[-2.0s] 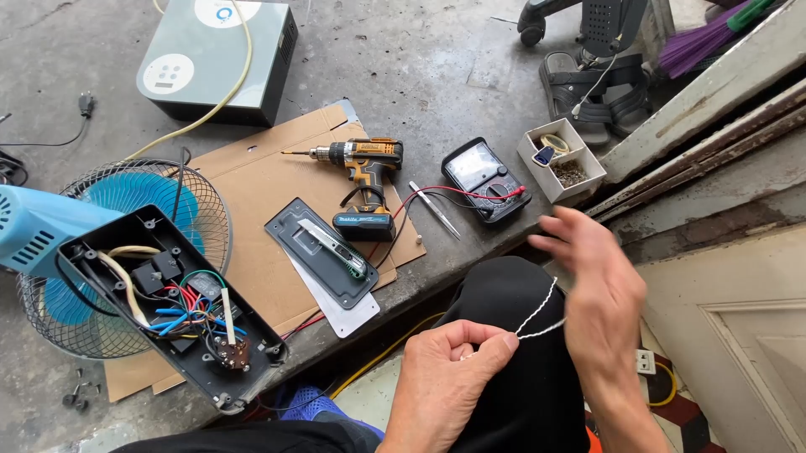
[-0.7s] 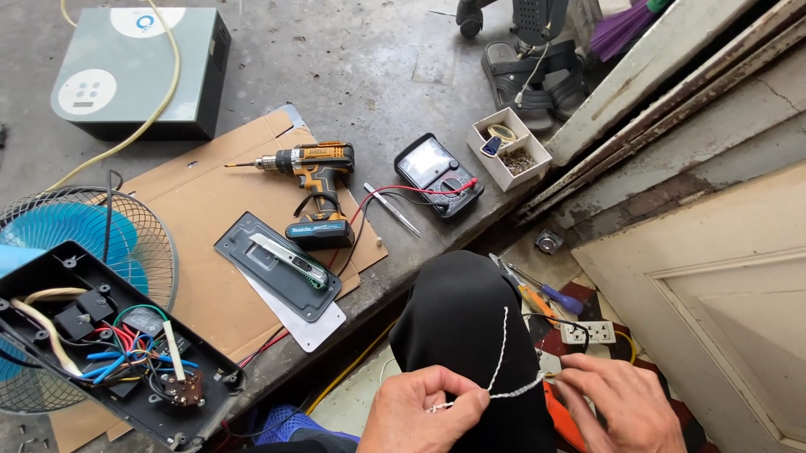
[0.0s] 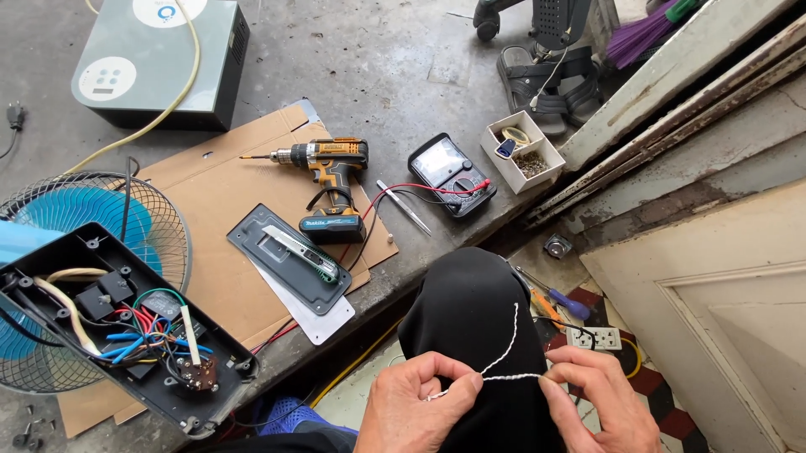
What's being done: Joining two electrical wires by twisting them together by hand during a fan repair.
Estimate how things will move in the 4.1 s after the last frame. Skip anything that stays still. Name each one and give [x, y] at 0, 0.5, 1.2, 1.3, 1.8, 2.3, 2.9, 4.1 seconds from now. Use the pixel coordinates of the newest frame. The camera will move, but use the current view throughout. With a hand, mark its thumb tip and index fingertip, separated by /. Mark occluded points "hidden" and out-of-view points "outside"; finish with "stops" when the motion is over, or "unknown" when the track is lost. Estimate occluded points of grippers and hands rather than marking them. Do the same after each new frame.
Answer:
thin white twisted wire strands: [486, 377] [487, 372] [493, 378] [492, 378] [478, 380] [475, 379] [472, 373] [472, 368]
left hand: [471, 384]/[470, 394] [473, 380]/[472, 393] [479, 387]/[478, 395] [478, 386]/[477, 396] [458, 391]/[459, 390] [455, 393]/[457, 399] [451, 385]/[452, 390] [453, 382]/[455, 391]
right hand: [545, 391]/[548, 387] [584, 355]/[563, 328] [510, 282]/[530, 237] [508, 279]/[526, 237] [510, 276]/[540, 234] [515, 271]/[546, 231] [513, 251]/[546, 218] [505, 235]/[547, 202]

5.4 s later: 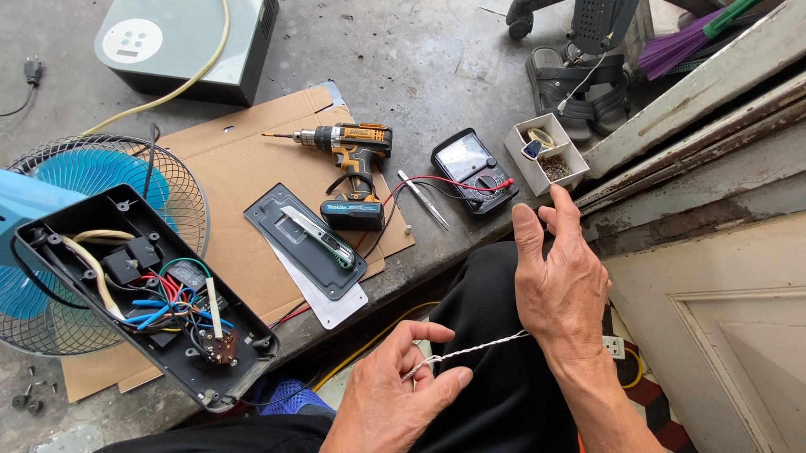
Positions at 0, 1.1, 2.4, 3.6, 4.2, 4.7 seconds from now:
thin white twisted wire strands: [461, 352] [450, 373] [435, 359] [486, 333] [480, 343] [483, 325]
left hand: [459, 378]/[449, 341] [389, 400]/[399, 446] [366, 412]/[362, 417] [417, 389]/[409, 337] [444, 367]/[440, 337] [437, 322]/[423, 291]
right hand: [521, 216]/[556, 189] [516, 213]/[548, 191] [537, 202]/[562, 182] [554, 208]/[562, 185] [554, 208]/[559, 185] [541, 193]/[541, 213]

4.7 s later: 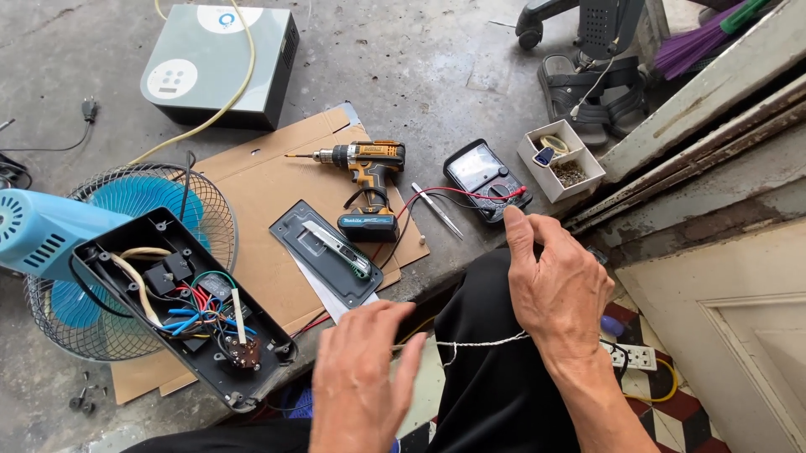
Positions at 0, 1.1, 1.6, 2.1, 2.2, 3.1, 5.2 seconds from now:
thin white twisted wire strands: [465, 344] [516, 336] [512, 338] [545, 355] [565, 355] [506, 357] hidden
left hand: [419, 339]/[407, 309] [505, 350]/[503, 336] [497, 351]/[493, 349] [515, 377]/[509, 372] [532, 381]/[525, 373] [462, 370]/[461, 344] [389, 362]/[388, 367]
right hand: [511, 215]/[522, 234] [508, 219]/[519, 240] [543, 373]/[513, 371] [538, 369]/[522, 361] [556, 364]/[545, 361] [574, 337]/[564, 338] [637, 337]/[634, 319]

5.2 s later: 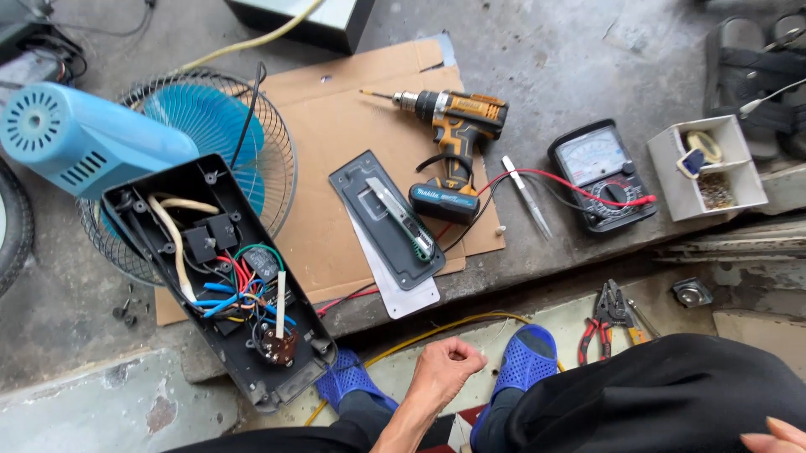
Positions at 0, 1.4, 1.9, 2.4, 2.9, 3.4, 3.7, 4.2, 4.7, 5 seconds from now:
left hand: [476, 365]/[474, 370] outside outside outside outside outside outside outside outside outside
right hand: [757, 440]/[761, 417] outside outside outside outside outside outside outside outside outside

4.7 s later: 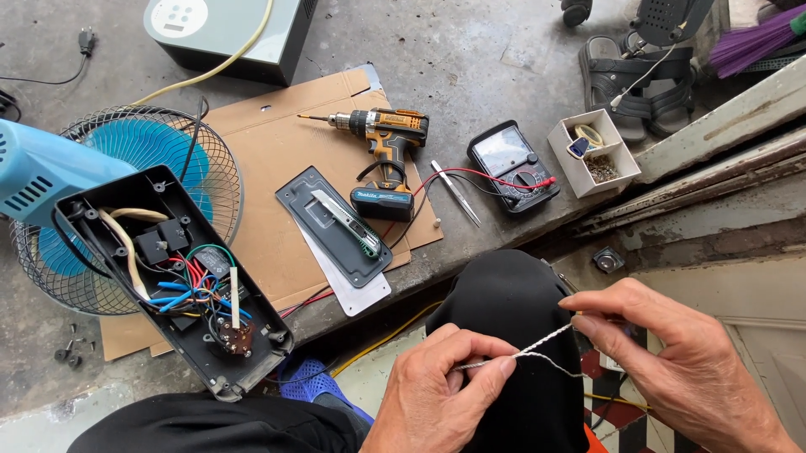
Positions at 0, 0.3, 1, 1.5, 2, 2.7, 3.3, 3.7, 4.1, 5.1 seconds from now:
thin white twisted wire strands: [521, 354] [522, 348] [526, 353] [539, 362] [537, 360] [532, 354] [537, 357] [533, 353] [530, 348] [533, 357]
left hand: [505, 371]/[509, 367] [506, 362]/[509, 360] [510, 368]/[513, 361] [520, 376]/[522, 368] [513, 366]/[525, 364] [511, 359]/[516, 364] [512, 358]/[526, 366] [509, 355]/[524, 368] [500, 344]/[520, 363] [514, 359]/[515, 365]
right hand: [584, 336]/[566, 317] [594, 352]/[594, 331] [559, 373]/[537, 364] [565, 372]/[539, 342] [572, 364]/[557, 347] [565, 358]/[543, 333] [571, 358]/[556, 333] [572, 354]/[561, 334] [577, 353]/[571, 331] [572, 361]/[569, 347]

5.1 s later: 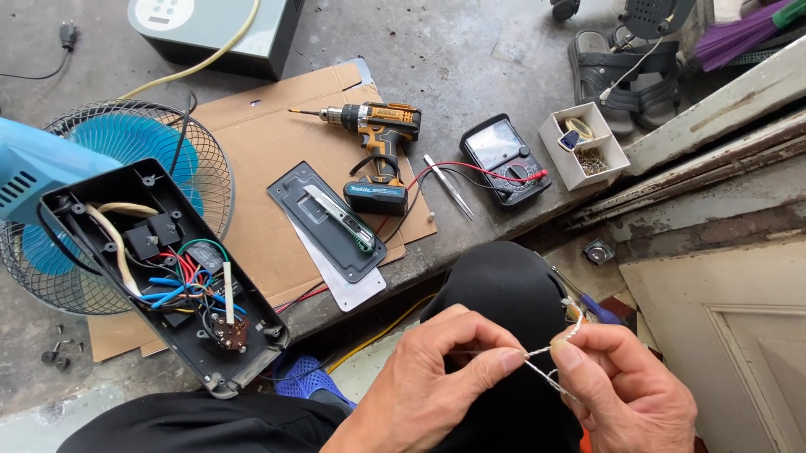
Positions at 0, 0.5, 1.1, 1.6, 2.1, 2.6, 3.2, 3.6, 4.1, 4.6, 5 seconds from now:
thin white twisted wire strands: [529, 356] [528, 350] [513, 347] [517, 350] [524, 353] [520, 346] [525, 349] [517, 331] [516, 338] [512, 345] [513, 347]
left hand: [511, 359]/[512, 365] [507, 351]/[516, 363] [497, 345]/[499, 358] [498, 354]/[499, 357] [508, 352]/[508, 347] [495, 345]/[507, 355] [506, 355]/[507, 357] [498, 340]/[500, 339] [496, 348]/[498, 333] [499, 357]/[498, 335] [496, 362]/[491, 341]
right hand: [568, 359]/[564, 344] [576, 350]/[563, 335] [611, 366]/[614, 344] [537, 369]/[535, 355] [545, 363]/[530, 385] [541, 369]/[536, 349] [543, 368]/[535, 341] [611, 354]/[599, 333] [632, 356]/[618, 367] [553, 372]/[551, 352] [559, 361]/[560, 353]

